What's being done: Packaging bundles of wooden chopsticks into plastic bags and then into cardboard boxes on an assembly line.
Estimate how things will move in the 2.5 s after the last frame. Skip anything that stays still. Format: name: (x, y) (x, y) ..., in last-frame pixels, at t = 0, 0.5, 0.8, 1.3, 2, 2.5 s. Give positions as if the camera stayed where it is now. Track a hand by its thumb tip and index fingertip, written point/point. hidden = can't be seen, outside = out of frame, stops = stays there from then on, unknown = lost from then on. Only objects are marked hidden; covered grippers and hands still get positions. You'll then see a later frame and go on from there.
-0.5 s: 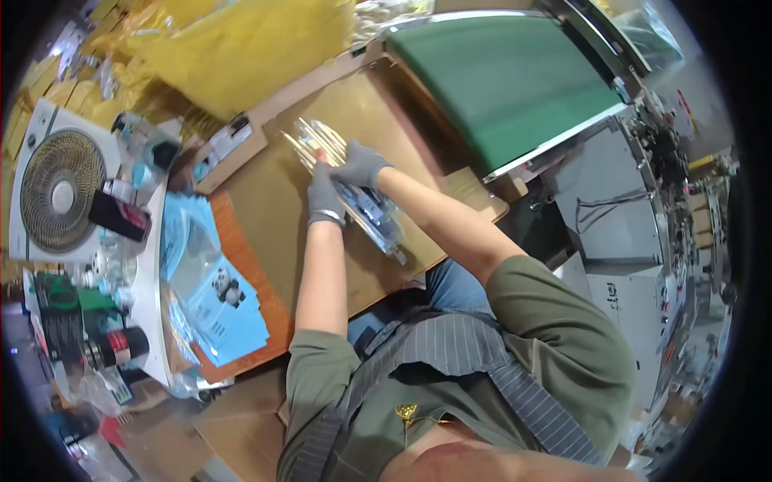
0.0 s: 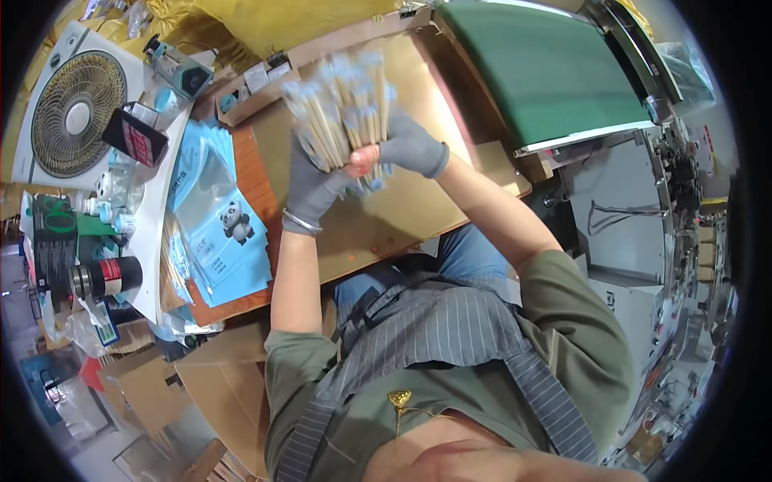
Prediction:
bundle of wrapped wooden chopsticks: (344, 120) (399, 274) (397, 286) (401, 285) (414, 270) (394, 284)
blue and clear panda-print plastic bag: (221, 235) (221, 235) (221, 235) (213, 229) (325, 202) (379, 276)
left hand: (365, 161)/(338, 120) (375, 260)/(396, 229) (265, 256)/(255, 242) (219, 257)/(213, 262) (354, 206)/(346, 195) (402, 303)/(403, 281)
right hand: (358, 154)/(344, 93) (350, 234)/(331, 211) (359, 238)/(361, 243) (363, 227)/(363, 235) (373, 216)/(353, 212) (432, 287)/(429, 273)

